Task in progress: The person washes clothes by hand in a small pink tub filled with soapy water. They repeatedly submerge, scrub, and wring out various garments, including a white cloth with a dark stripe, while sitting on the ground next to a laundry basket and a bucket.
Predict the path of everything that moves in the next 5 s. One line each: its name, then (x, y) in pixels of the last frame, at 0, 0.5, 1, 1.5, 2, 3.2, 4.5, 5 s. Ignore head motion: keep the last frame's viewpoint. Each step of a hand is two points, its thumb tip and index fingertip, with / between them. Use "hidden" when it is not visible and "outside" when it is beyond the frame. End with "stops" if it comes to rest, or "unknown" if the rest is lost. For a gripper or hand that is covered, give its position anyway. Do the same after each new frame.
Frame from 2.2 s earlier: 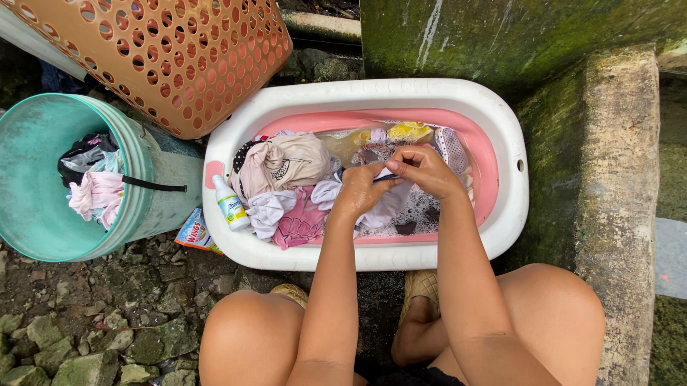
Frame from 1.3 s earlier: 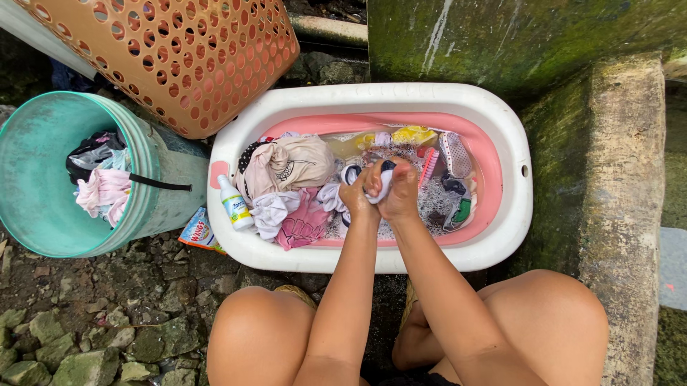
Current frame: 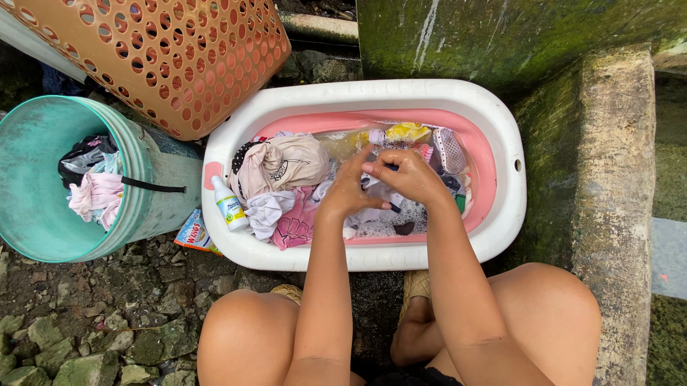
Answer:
white garment with navy trim: (378, 193) (364, 174) (370, 179) (357, 187) (378, 186) (361, 179) (374, 186) (380, 188)
left hand: (384, 207)/(368, 149) (374, 162)/(370, 159) (352, 154)/(348, 160) (373, 182)/(367, 183) (372, 159)/(363, 163) (364, 153)/(359, 144) (376, 176)/(368, 153) (389, 182)/(375, 176)
right hand: (367, 169)/(381, 178) (366, 204)/(368, 186) (401, 168)/(386, 149) (389, 164)/(386, 165) (400, 142)/(403, 154) (370, 196)/(371, 185) (383, 157)/(394, 153) (391, 173)/(387, 154)

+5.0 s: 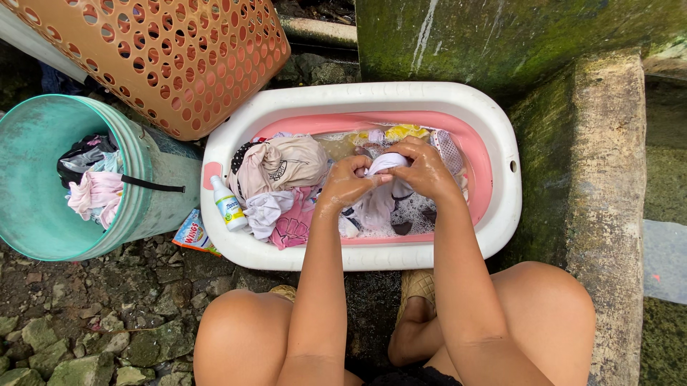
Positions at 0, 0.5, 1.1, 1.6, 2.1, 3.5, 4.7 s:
white garment with navy trim: (378, 188) (354, 175) (362, 186) (363, 187) (369, 178) (355, 185) (382, 162)
left hand: (386, 182)/(373, 176) (320, 143)/(318, 142) (365, 172)/(356, 170) (367, 168)/(365, 166) (382, 185)/(362, 187) (371, 170)/(373, 171) (407, 216)/(390, 186)
right hand: (388, 172)/(384, 154) (397, 163)/(401, 155) (397, 137)/(386, 159) (386, 144)/(379, 166) (372, 161)/(377, 138) (380, 159)/(382, 161) (405, 140)/(397, 134)

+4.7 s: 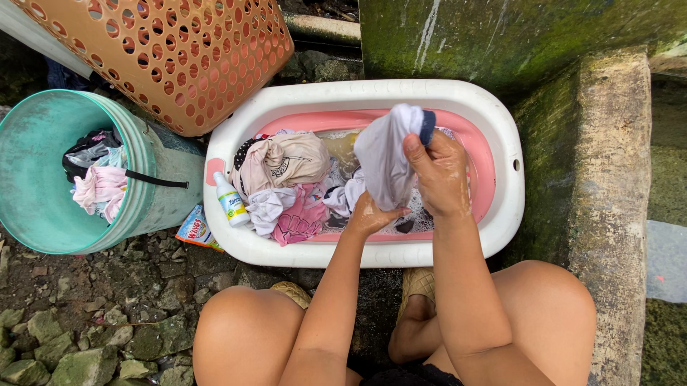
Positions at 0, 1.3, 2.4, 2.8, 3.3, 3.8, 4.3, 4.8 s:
white garment with navy trim: (384, 161) (366, 171) (370, 189) (376, 186) (373, 181) (365, 176) (383, 187) (367, 181)
left hand: (408, 215)/(392, 185) (337, 159)/(353, 154) (386, 183)/(379, 180) (345, 174)/(337, 167) (373, 226)/(355, 215) (334, 145)/(333, 143) (346, 167)/(351, 164) (367, 181)/(360, 180)
right hand: (407, 139)/(399, 132) (355, 169)/(342, 168) (407, 155)/(398, 177) (436, 153)/(436, 156) (388, 217)/(376, 197) (378, 183)/(377, 167) (338, 182)/(336, 179) (376, 159)/(381, 173)

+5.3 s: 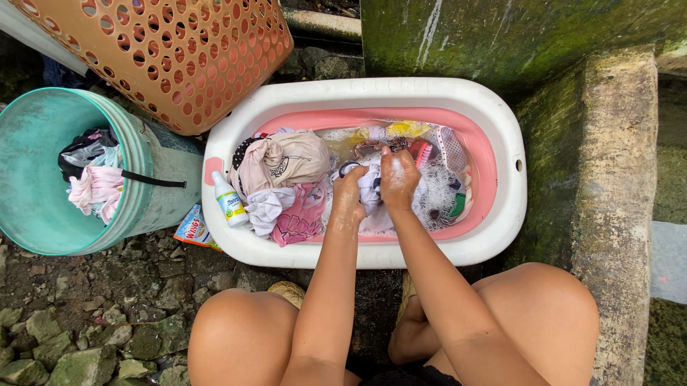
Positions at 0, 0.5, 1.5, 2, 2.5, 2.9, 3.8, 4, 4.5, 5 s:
white garment with navy trim: (370, 187) (373, 187) (377, 177) (381, 171) (363, 179) (389, 188) (385, 183) (379, 180) (385, 190) (358, 176)
left hand: (364, 168)/(366, 167) (358, 144)/(359, 149) (323, 167)/(332, 157) (314, 159)/(306, 164) (271, 153)/(280, 142) (347, 166)/(355, 172) (383, 175)/(380, 166) (342, 145)/(320, 132) (385, 186)/(383, 181) (323, 146)/(321, 131)
right hand: (382, 153)/(386, 161) (378, 175)/(371, 150) (421, 132)/(416, 129) (459, 127)/(454, 119) (392, 180)/(394, 163) (328, 189)/(340, 189) (399, 137)/(399, 156) (414, 133)/(419, 153) (400, 194)/(393, 169) (396, 189)/(394, 180)

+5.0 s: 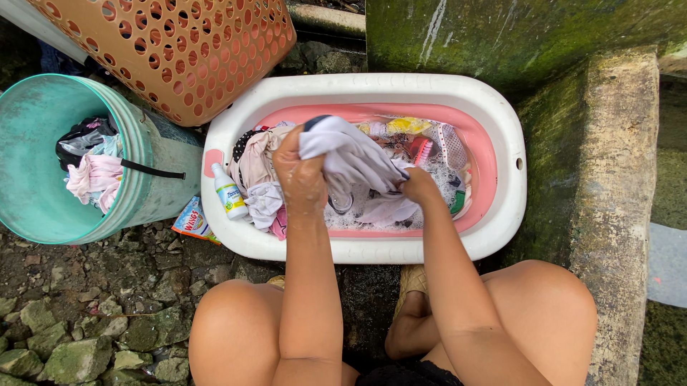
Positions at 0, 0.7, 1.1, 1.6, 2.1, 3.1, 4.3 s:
white garment with navy trim: (360, 169) (365, 159) (382, 186) (384, 185) (374, 183) (368, 172) (385, 183)
left hand: (327, 137)/(325, 123) (278, 146)/(295, 128) (354, 177)/(360, 178) (351, 174)/(358, 178) (350, 167)/(321, 139) (334, 143)/(323, 147) (388, 157)/(371, 144)
right hand: (397, 184)/(395, 175) (447, 152)/(426, 122) (330, 191)/(349, 196) (341, 180)/(354, 193) (383, 167)/(399, 153) (410, 153)/(402, 146) (409, 135)/(410, 148)

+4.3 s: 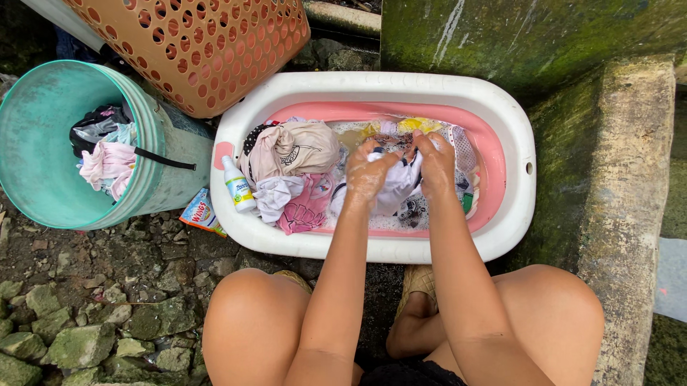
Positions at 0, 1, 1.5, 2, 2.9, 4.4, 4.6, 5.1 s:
white garment with navy trim: (391, 182) (360, 163) (363, 176) (362, 175) (383, 157) (365, 179) (357, 186) (359, 182)
left hand: (394, 156)/(378, 144) (307, 129)/(320, 125) (369, 162)/(367, 159) (375, 168)/(372, 168) (345, 140)/(320, 134) (332, 146)/(346, 143) (358, 164)/(368, 162) (369, 161)/(365, 163)
right hand: (416, 135)/(417, 148) (409, 164)/(404, 133) (374, 156)/(381, 155) (379, 162)/(385, 162) (481, 104)/(467, 120) (382, 152)/(362, 156) (341, 184)/(347, 185) (380, 156)/(377, 176)

